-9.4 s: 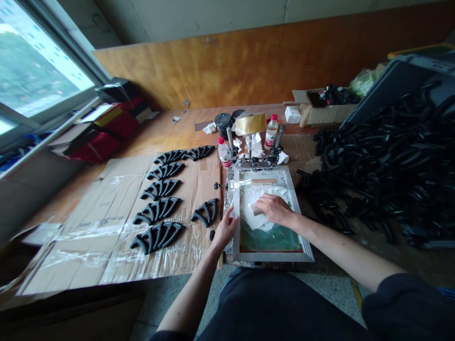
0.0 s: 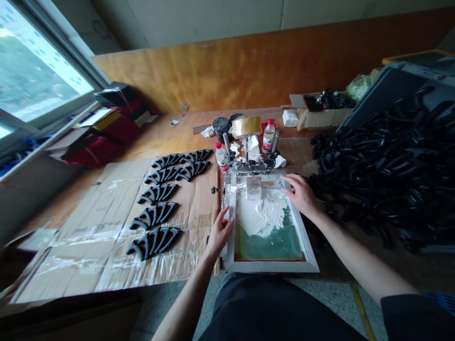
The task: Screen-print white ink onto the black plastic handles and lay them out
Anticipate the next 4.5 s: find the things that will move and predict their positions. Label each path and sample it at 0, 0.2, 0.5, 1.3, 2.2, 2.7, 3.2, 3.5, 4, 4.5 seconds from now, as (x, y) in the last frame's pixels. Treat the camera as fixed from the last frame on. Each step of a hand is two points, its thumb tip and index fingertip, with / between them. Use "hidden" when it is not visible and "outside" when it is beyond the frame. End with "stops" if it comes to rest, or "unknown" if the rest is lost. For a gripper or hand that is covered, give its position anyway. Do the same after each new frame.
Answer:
aluminium screen-printing frame with yellow tape: (265, 218) (264, 218) (264, 218) (269, 211) (275, 176) (279, 175) (267, 218) (265, 217) (265, 217) (269, 212)
clear block squeegee: (253, 188) (254, 195) (257, 228) (252, 160) (252, 160) (252, 160) (252, 160) (254, 195) (252, 222) (252, 159)
left hand: (233, 218)/(230, 209) (235, 220)/(230, 211) (234, 220)/(230, 212) (224, 204)/(229, 204) unknown
right hand: (281, 190)/(281, 180) (253, 200)/(251, 195) (264, 224)/(261, 229) (281, 168)/(279, 164) (302, 207)/(295, 209) (269, 217)/(255, 214) unknown

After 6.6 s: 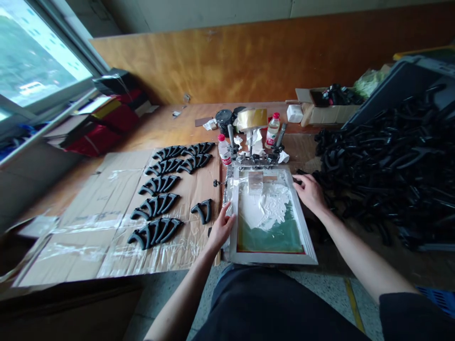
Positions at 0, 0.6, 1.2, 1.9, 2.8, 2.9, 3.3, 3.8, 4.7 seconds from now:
aluminium screen-printing frame with yellow tape: (268, 211) (266, 210) (270, 210) (287, 167) (287, 167) (290, 166) (271, 210) (265, 210) (273, 206)
clear block squeegee: (256, 183) (261, 215) (259, 177) (258, 150) (258, 150) (258, 150) (258, 150) (255, 205) (256, 152)
black plastic handle: hidden hidden hidden (240, 217) (213, 217) (209, 217) (194, 218) stops
left hand: (234, 214)/(231, 204) (236, 216)/(232, 208) (226, 202)/(232, 200) (246, 215)/(255, 223) (207, 182)/(216, 186) (210, 171)/(224, 170) (227, 211)/(232, 206) (235, 221)/(232, 212) (220, 201)/(231, 201)
right hand: (289, 183)/(289, 177) (266, 217)/(262, 221) (272, 169)/(271, 158) (255, 217)/(256, 220) (265, 210)/(265, 206) (264, 213)/(257, 208) (297, 191)/(291, 190) (260, 207)/(257, 208) (280, 163)/(278, 155)

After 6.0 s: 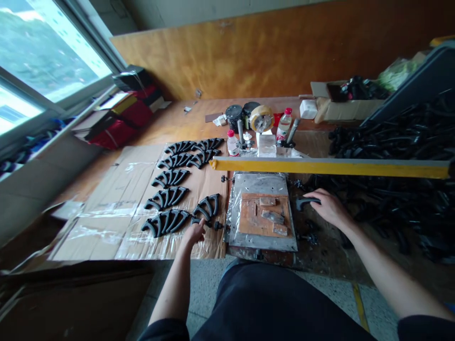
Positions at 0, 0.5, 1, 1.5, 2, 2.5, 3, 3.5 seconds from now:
aluminium screen-printing frame with yellow tape: (306, 165) (299, 171) (273, 208) (273, 209) (275, 211) (305, 169) (300, 160) (300, 160)
clear block squeegee: (267, 146) (267, 146) (265, 181) (266, 213) (267, 177) (269, 147) stops
black plastic handle: (306, 202) (266, 208) hidden hidden hidden (268, 207) (218, 218) (191, 228)
left hand: (208, 214)/(208, 225) (221, 167)/(239, 167) (243, 218)/(238, 206) (241, 217)/(238, 209) (240, 212)/(238, 203) (230, 167)/(239, 168) (221, 216)/(227, 222) (195, 221)/(203, 227)
right hand: (311, 204)/(301, 198) (277, 211)/(267, 206) (266, 188)/(268, 180) (275, 213)/(268, 215) (268, 182)/(264, 167) (279, 205)/(281, 204) (230, 223)/(231, 222) (215, 214)/(215, 209)

